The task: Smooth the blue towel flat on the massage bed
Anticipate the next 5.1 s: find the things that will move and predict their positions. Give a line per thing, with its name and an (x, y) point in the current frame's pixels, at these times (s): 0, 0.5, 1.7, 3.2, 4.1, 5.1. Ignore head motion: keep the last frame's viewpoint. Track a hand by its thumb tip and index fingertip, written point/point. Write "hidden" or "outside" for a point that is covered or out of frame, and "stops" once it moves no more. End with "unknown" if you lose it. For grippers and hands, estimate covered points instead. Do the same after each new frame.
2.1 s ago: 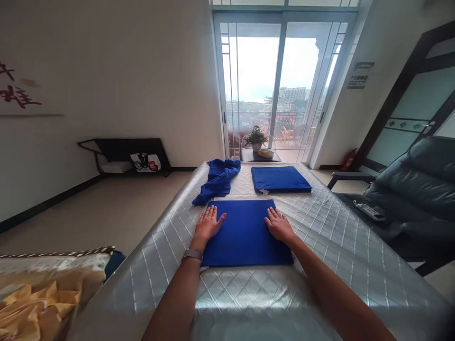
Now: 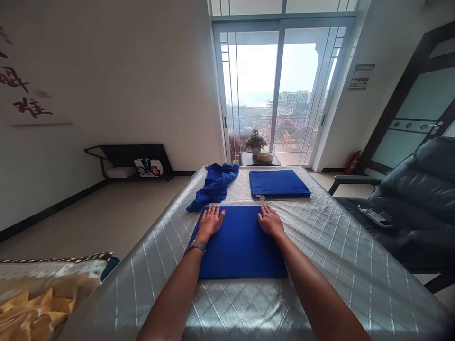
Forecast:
left hand: (225, 212)/(220, 206) (219, 212)/(211, 206) (219, 212)/(209, 206) (224, 213)/(215, 207) (260, 235)/(257, 223) (213, 215)/(206, 209)

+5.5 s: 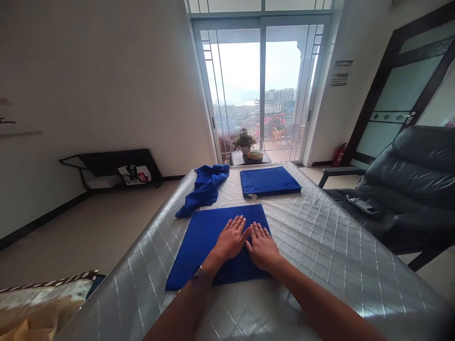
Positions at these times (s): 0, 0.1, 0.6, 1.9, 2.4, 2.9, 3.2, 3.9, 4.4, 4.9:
left hand: (247, 231)/(246, 220) (253, 236)/(252, 223) (248, 240)/(243, 227) (218, 255)/(208, 238) (245, 255)/(241, 237) (202, 266)/(195, 247) (203, 265)/(195, 246) (202, 261)/(195, 244) (251, 231)/(245, 220) (209, 229)/(201, 222)
right hand: (247, 241)/(251, 226) (248, 243)/(250, 226) (246, 242)/(251, 226) (248, 256)/(255, 237) (252, 256)/(254, 237) unknown

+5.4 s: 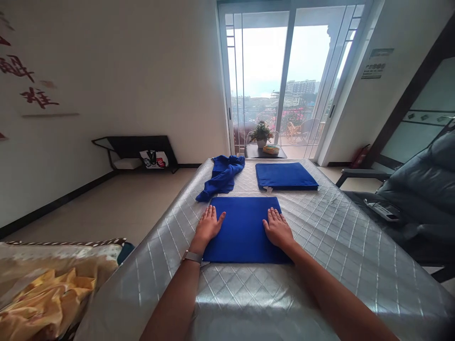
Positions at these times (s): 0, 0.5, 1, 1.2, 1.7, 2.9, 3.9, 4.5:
left hand: (224, 213)/(213, 207) (224, 213)/(212, 207) (225, 214)/(213, 207) (224, 214)/(212, 207) (224, 214)/(212, 207) (224, 214)/(213, 207) (224, 214)/(211, 207) (273, 200)/(270, 195)
right hand: (264, 220)/(269, 210) (263, 215)/(268, 207) (261, 205)/(266, 197) (261, 205)/(267, 197) unknown

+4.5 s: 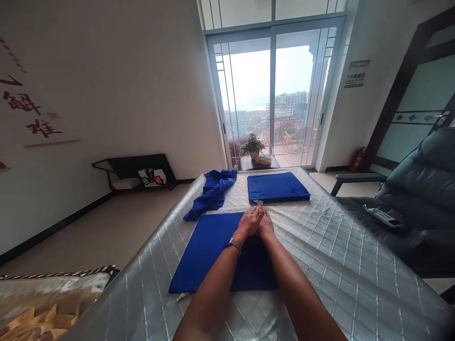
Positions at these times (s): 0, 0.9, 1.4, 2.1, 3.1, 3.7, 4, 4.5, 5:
left hand: (262, 214)/(261, 208) (219, 219)/(216, 212) (220, 219)/(215, 212) (220, 219)/(216, 212) (223, 216)/(223, 212) (224, 226)/(217, 218) (212, 226)/(204, 219) (251, 233)/(247, 222) (228, 243)/(224, 231)
right hand: (251, 220)/(255, 207) (250, 216)/(257, 207) (250, 216)/(256, 207) (255, 227)/(260, 218) (253, 234)/(259, 222) stops

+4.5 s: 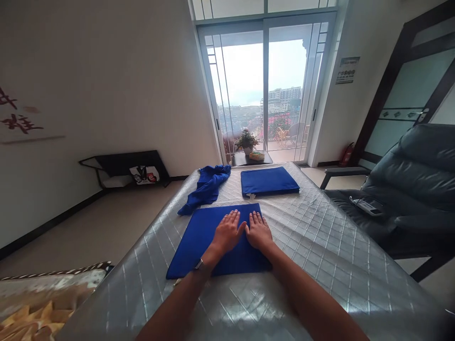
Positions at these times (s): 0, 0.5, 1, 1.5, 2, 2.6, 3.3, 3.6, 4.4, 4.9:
left hand: (242, 224)/(239, 214) (221, 234)/(218, 223) (203, 239)/(197, 228) unknown

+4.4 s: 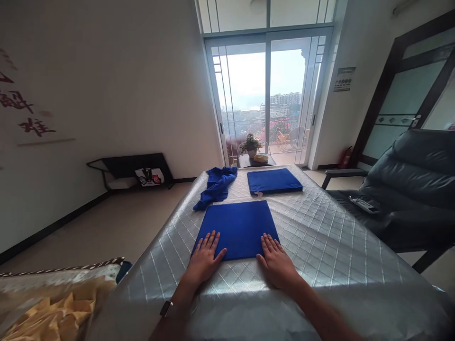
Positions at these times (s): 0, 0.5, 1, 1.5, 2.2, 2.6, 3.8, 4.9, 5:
left hand: (225, 250)/(219, 234) (264, 262)/(260, 242) (215, 263)/(208, 247) (211, 262)/(209, 253) (209, 263)/(211, 261) (208, 263)/(210, 260) (207, 262)/(204, 255) (203, 261)/(200, 254) (203, 261)/(200, 255)

